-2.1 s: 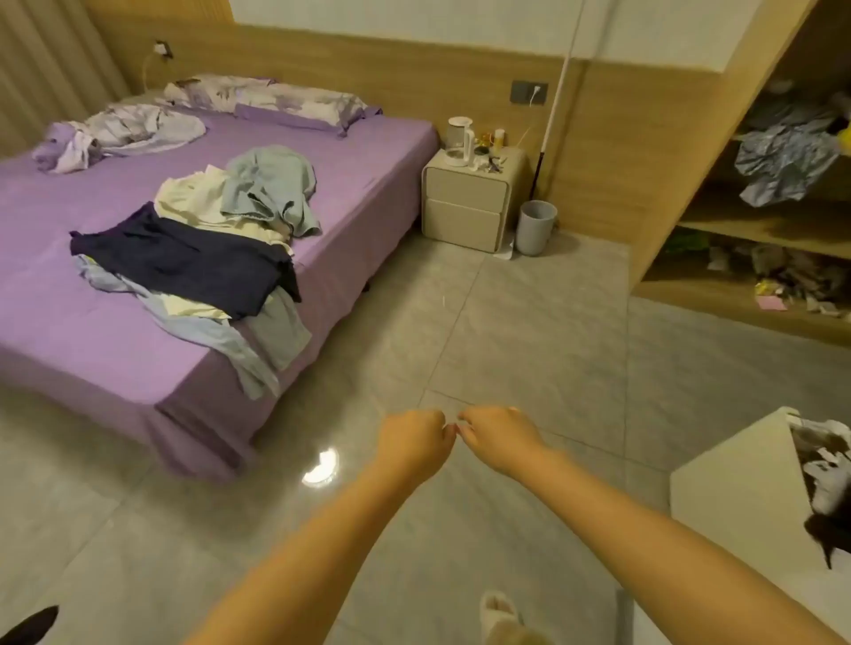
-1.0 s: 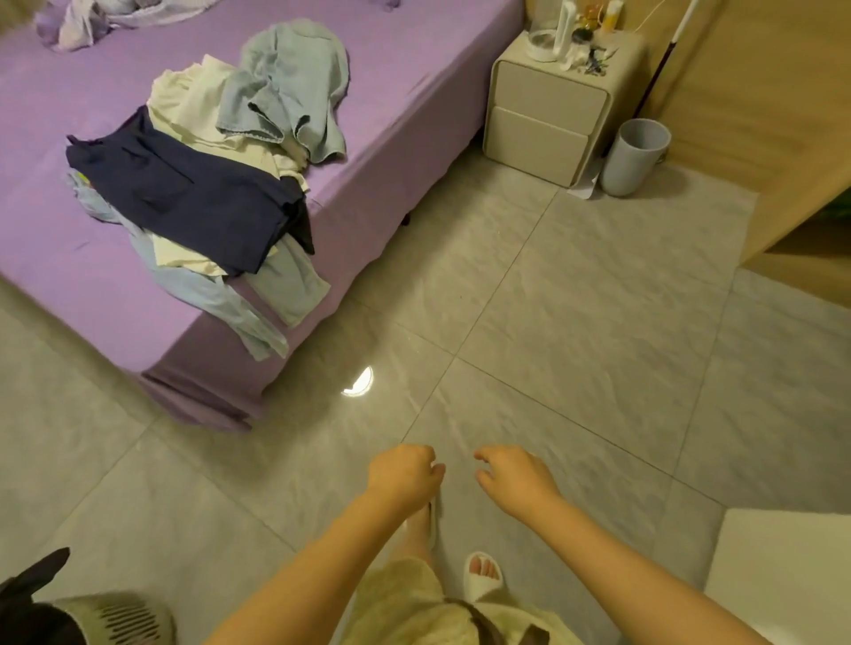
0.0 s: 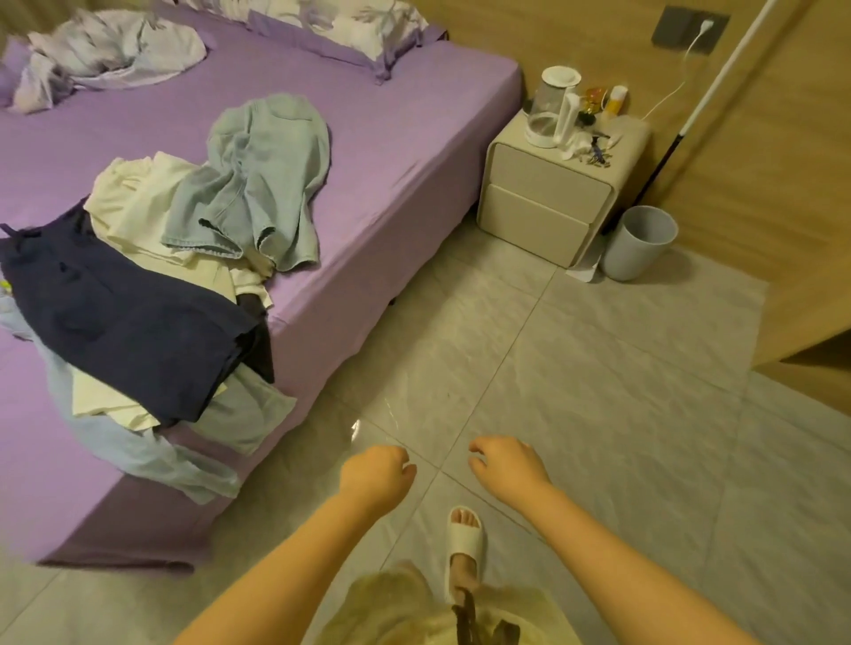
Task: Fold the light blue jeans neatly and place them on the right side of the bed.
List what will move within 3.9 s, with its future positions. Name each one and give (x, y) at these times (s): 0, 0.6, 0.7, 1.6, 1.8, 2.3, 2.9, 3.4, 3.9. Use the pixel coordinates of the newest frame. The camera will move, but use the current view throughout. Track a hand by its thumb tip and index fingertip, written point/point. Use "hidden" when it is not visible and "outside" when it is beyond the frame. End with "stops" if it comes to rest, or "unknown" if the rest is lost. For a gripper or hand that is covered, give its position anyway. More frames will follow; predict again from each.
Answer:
left hand: (412, 456)/(400, 457) (422, 332)/(413, 342) (423, 313)/(414, 323) (434, 194)/(432, 200) (426, 178)/(425, 191) (392, 149)/(387, 162) (372, 113)/(369, 126) (351, 99)/(348, 114) (321, 96)/(319, 111)
right hand: (473, 448)/(473, 444) (475, 324)/(473, 327) (472, 302)/(472, 309) (472, 178)/(468, 184) (459, 164)/(458, 170) (418, 137)/(418, 142) (393, 97)/(390, 106) (364, 87)/(361, 98) (333, 90)/(331, 100)

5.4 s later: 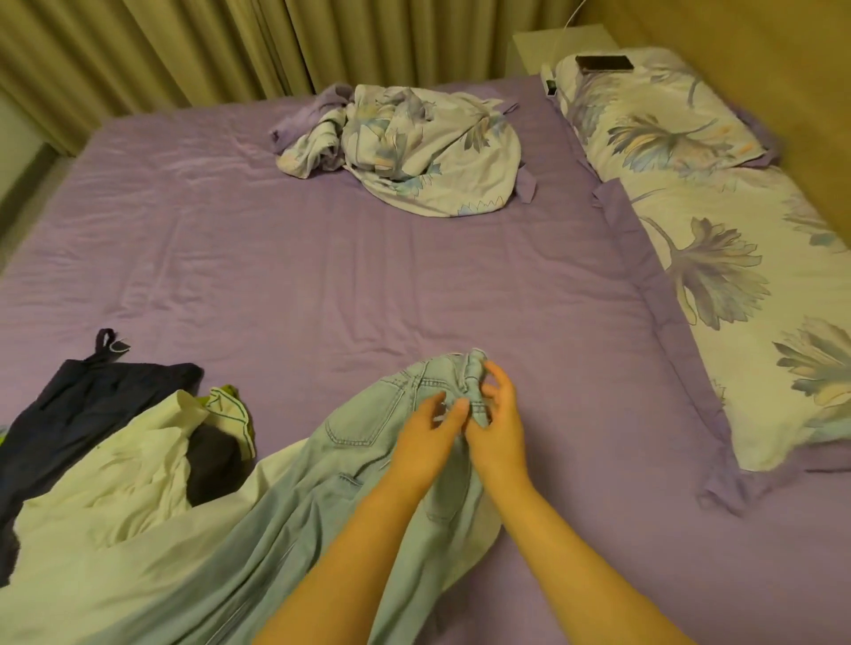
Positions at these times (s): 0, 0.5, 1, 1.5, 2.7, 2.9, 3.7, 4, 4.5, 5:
light blue jeans: (339, 512) (344, 529) (305, 422) (605, 490) (625, 454) (586, 386) outside hidden hidden hidden
left hand: (469, 398)/(453, 387) (356, 382)/(379, 411) unknown
right hand: (463, 406)/(482, 361) (345, 479)/(348, 394) (659, 402)/(631, 351) unknown

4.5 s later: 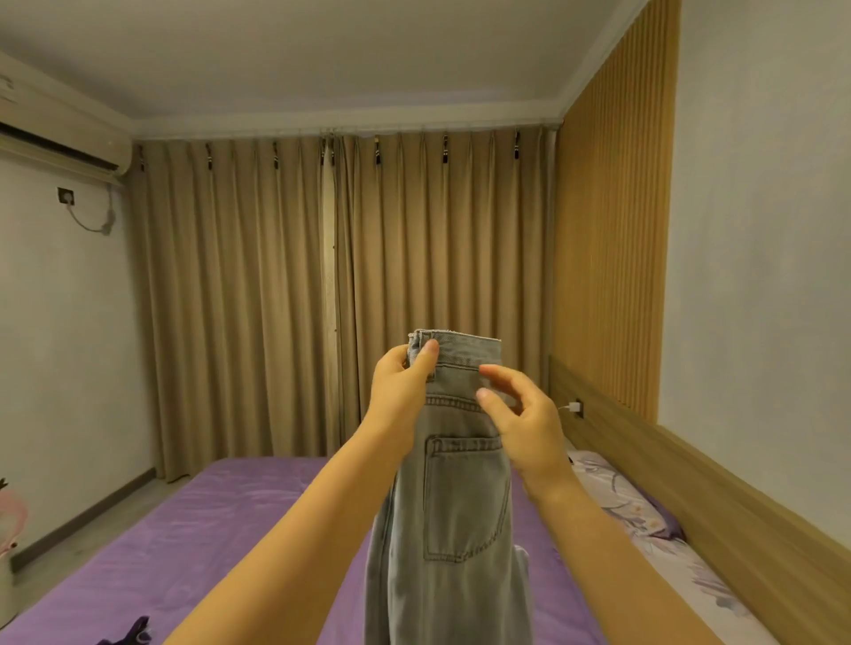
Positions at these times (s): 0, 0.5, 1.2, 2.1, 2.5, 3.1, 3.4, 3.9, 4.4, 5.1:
light blue jeans: (452, 519) (433, 498) (457, 624) outside outside outside outside outside outside outside
left hand: (433, 343)/(443, 355) (420, 332)/(383, 288) (483, 404)/(436, 391) (392, 476)/(373, 434) outside outside outside outside outside outside
right hand: (477, 388)/(479, 360) (462, 387)/(473, 380) (504, 586)/(514, 586) (595, 601)/(586, 581) outside outside outside outside outside outside

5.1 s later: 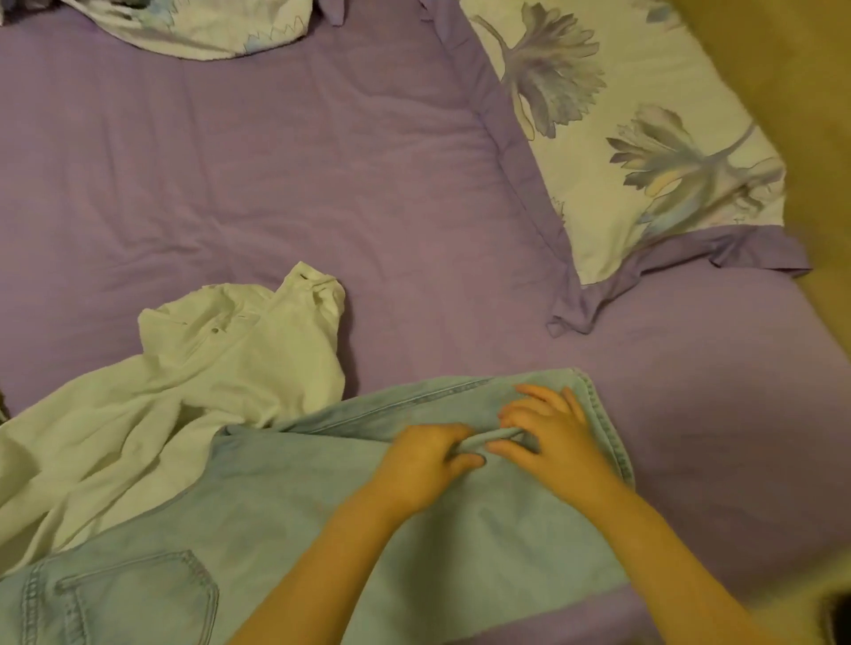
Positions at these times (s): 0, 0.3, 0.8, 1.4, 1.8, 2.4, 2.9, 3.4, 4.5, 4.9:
light blue jeans: (399, 532) (377, 551) (424, 525) (487, 504) (489, 504) (442, 509) (479, 495) (484, 497) (348, 532) (302, 542)
left hand: (489, 455)/(487, 448) (414, 466)/(372, 484) (452, 399)/(421, 375) (553, 383)/(551, 372) (546, 346)/(550, 327) (465, 436)/(456, 437) (551, 355)/(544, 351) (527, 363)/(526, 344) (220, 427)/(229, 431) (121, 523)/(127, 493)
right hand: (484, 441)/(501, 430) (477, 508)/(470, 464) (577, 467)/(611, 440) (613, 473)/(622, 473) (621, 470)/(630, 459) (523, 485)/(537, 466) (608, 448)/(611, 446) (601, 468)/(619, 452) (320, 508)/(276, 460) (239, 496)/(236, 436)

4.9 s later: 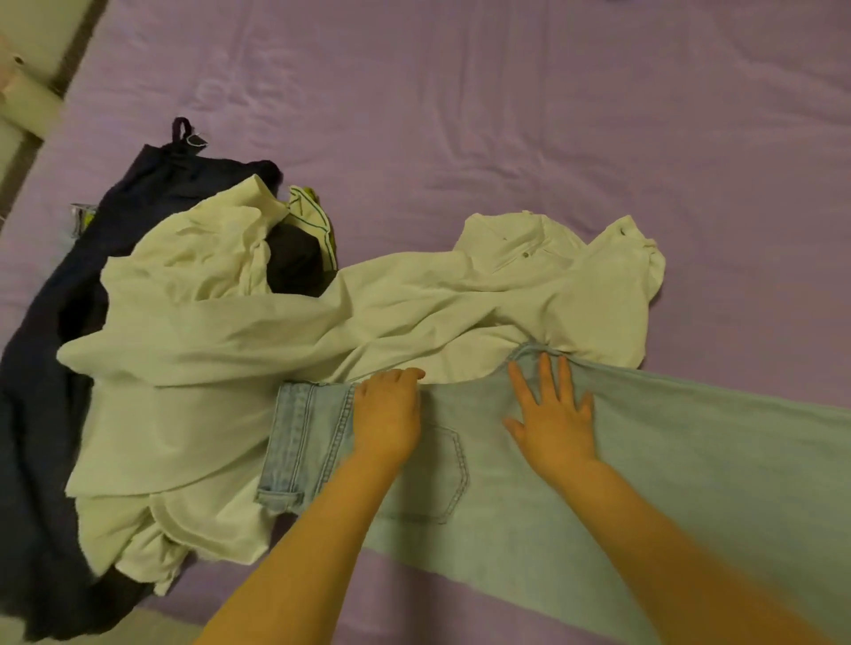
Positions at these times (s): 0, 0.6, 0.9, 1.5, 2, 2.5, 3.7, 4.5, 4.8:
light blue jeans: (558, 485) (557, 474) (620, 495) (680, 507) (673, 505) (697, 507) (766, 520) (756, 514) outside
left hand: (411, 386)/(415, 364) (375, 436)/(338, 416) (436, 449)/(405, 441) (560, 495)/(572, 447) (581, 531)/(577, 471) (556, 511)/(491, 424) outside (850, 535)/(808, 518) outside
right hand: (500, 413)/(516, 358) (438, 451)/(456, 392) (398, 496)/(430, 422) (686, 511)/(728, 460) (657, 551)/(718, 493) (623, 518)/(654, 464) outside outside outside

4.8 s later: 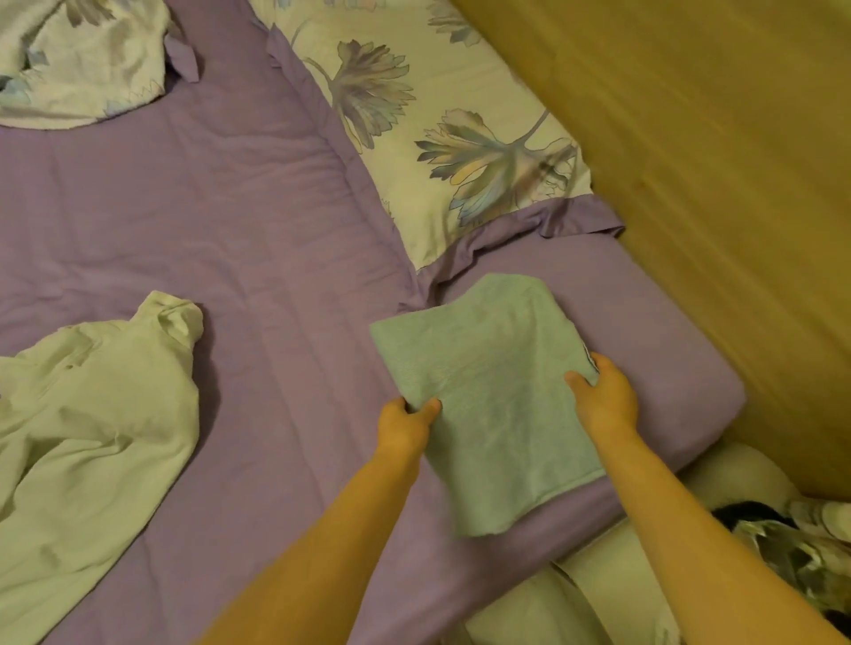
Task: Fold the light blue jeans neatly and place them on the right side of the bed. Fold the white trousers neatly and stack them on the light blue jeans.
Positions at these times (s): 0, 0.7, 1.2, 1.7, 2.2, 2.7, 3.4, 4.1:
light blue jeans: (495, 396) (549, 342) stops
white trousers: (86, 439) (86, 439) (86, 439) (86, 439) outside outside hidden hidden
left hand: (435, 402)/(427, 401) (470, 418)/(459, 398) (294, 481)/(296, 468) (96, 507)/(107, 489) (73, 421)/(73, 424) outside unknown
right hand: (568, 372)/(576, 360) (538, 390)/(541, 361) (358, 435)/(355, 413) (177, 432)/(182, 405) (133, 415)/(175, 365) outside/(3, 298) unknown

